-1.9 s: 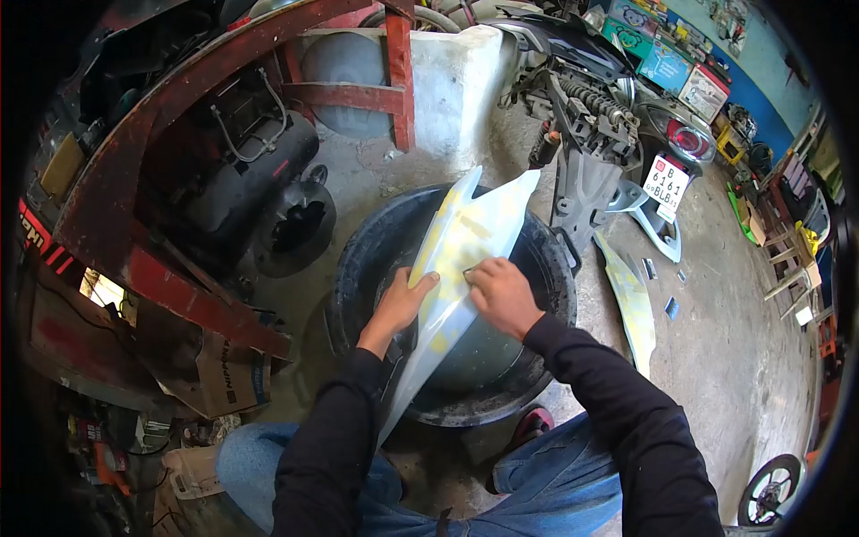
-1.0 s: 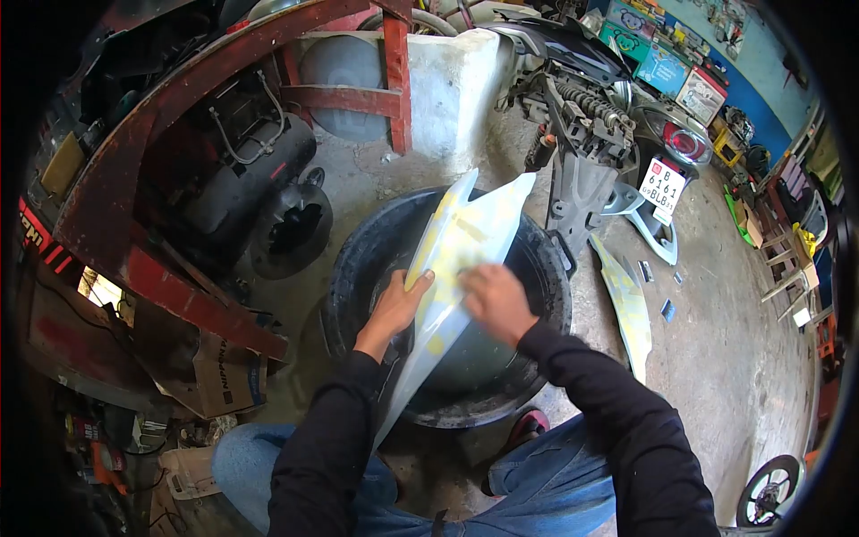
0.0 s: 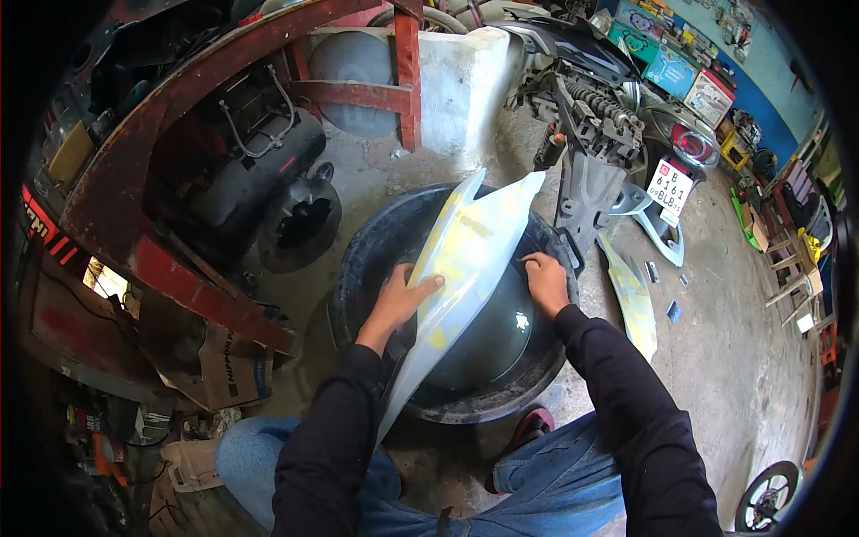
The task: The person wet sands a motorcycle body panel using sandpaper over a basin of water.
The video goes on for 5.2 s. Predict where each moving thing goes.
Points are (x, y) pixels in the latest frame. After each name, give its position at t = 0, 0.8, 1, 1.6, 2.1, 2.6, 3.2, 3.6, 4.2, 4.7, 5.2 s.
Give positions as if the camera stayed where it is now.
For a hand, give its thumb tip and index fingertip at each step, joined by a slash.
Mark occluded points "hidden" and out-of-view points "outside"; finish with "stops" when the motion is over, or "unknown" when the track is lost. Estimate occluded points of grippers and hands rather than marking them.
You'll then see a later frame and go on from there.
small dark piece of sandpaper: (523, 263) (494, 303) (469, 273) (483, 303) (483, 299) (483, 296) (493, 283) (480, 299) (491, 288) (499, 280) (466, 317)
left hand: (441, 277)/(410, 264) (432, 277)/(396, 243) (433, 276)/(397, 239) (435, 280)/(424, 245) (427, 269)/(425, 245) stops
right hand: (530, 258)/(525, 259) (497, 288)/(492, 284) (471, 254)/(460, 252) (490, 305)/(468, 258) (462, 336)/(432, 292) (491, 300)/(456, 267) (501, 283)/(485, 233) (487, 303)/(467, 251) (467, 327)/(432, 294) (504, 283)/(478, 242) (473, 322)/(444, 277)

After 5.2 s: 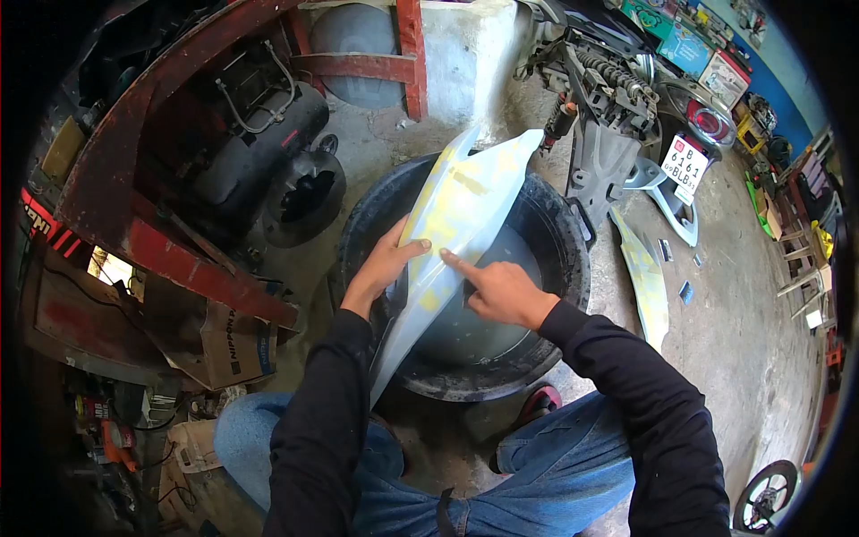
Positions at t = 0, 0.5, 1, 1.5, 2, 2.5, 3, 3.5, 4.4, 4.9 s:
small dark piece of sandpaper: (470, 290) (472, 276) (474, 262) (476, 247) (433, 282) (430, 290) (437, 281) (436, 283) (453, 264) (452, 255)
right hand: (477, 295)/(447, 247) (467, 307)/(424, 271) (462, 315)/(421, 281) (486, 261)/(477, 242) (440, 306)/(427, 288) (442, 312)/(428, 298) (445, 307)/(434, 293) (445, 299)/(436, 282) (459, 285)/(446, 265) (460, 279)/(449, 258)

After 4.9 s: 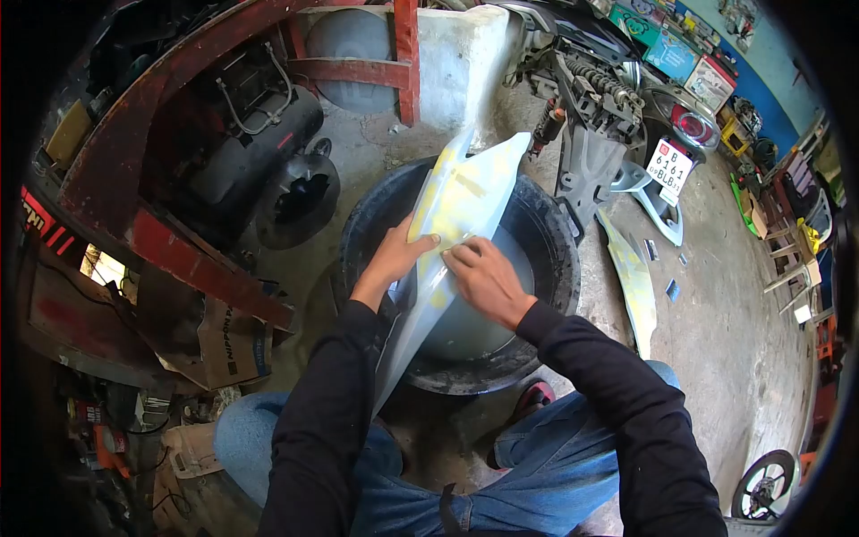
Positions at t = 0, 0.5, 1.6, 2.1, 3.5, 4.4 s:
small dark piece of sandpaper: (451, 251) (447, 247) (468, 228) (469, 235) (484, 215) (456, 243)
left hand: (433, 237)/(429, 214) (414, 212)/(420, 210) (424, 225)/(431, 229) stops
right hand: (458, 274)/(448, 253) (454, 271)/(444, 252) (477, 247)/(468, 230) (472, 268)/(460, 246) (491, 233)/(488, 211) (467, 264)/(461, 238)

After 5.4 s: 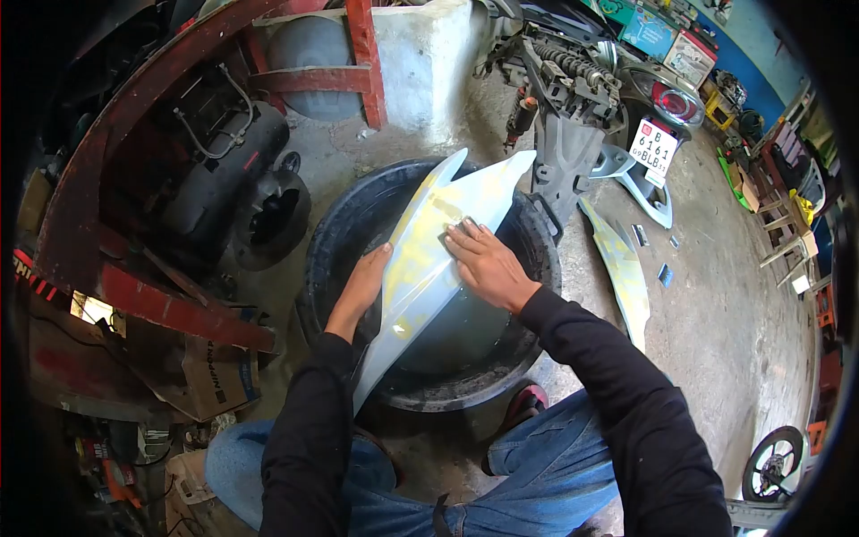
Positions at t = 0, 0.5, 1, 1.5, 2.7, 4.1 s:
small dark piece of sandpaper: (455, 232) (458, 232) (457, 232) (431, 252) (441, 211) (418, 234)
right hand: (462, 263)/(451, 235) (467, 259)/(459, 232) (467, 263)/(456, 234) (448, 272)/(435, 248) (454, 225)/(446, 205) (427, 263)/(417, 240)

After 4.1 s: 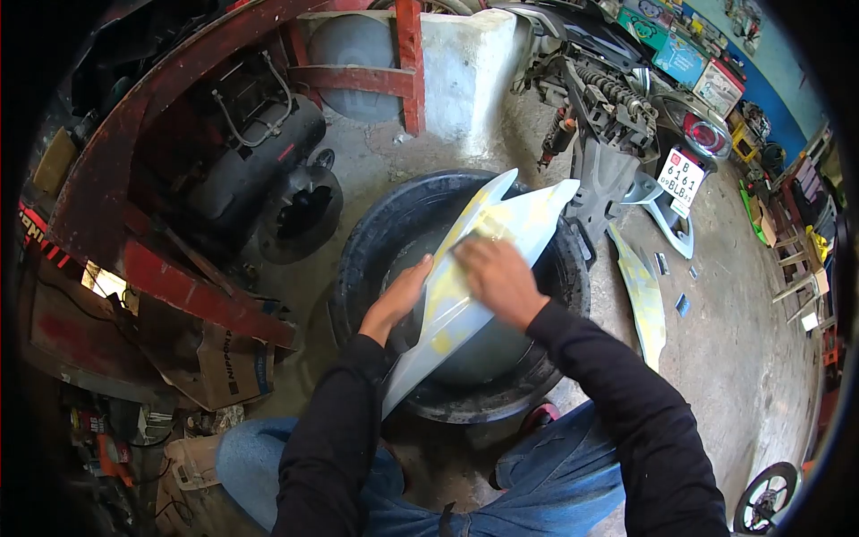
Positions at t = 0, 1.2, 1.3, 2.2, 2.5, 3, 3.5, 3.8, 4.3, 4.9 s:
small dark piece of sandpaper: (462, 246) (477, 229) (463, 246) (451, 269) (451, 267) (466, 246) (482, 226) (472, 237) (471, 247) (466, 246)
right hand: (468, 275)/(459, 251) (476, 260)/(469, 238) (468, 275)/(456, 253) (453, 303)/(444, 288) (456, 299)/(446, 283) (468, 271)/(461, 253) (479, 257)/(470, 233) (469, 274)/(463, 255) (471, 275)/(462, 257) (465, 281)/(458, 259)

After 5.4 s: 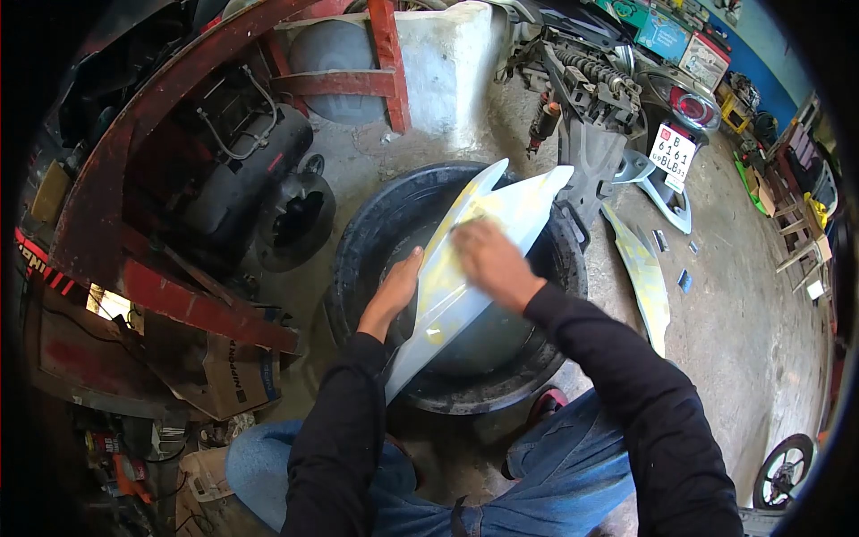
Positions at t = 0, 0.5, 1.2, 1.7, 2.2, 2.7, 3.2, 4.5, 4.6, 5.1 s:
small dark piece of sandpaper: (464, 228) (441, 266) (467, 222) (445, 258) (433, 281) (464, 227) (473, 213) (440, 264) (451, 238) (448, 252)
right hand: (462, 261)/(456, 240) (450, 296)/(440, 282) (467, 246)/(462, 235) (453, 285)/(441, 270) (439, 322)/(422, 304) (463, 262)/(456, 240) (481, 242)/(468, 219) (456, 280)/(441, 261) (466, 257)/(452, 238) (466, 270)/(449, 249)

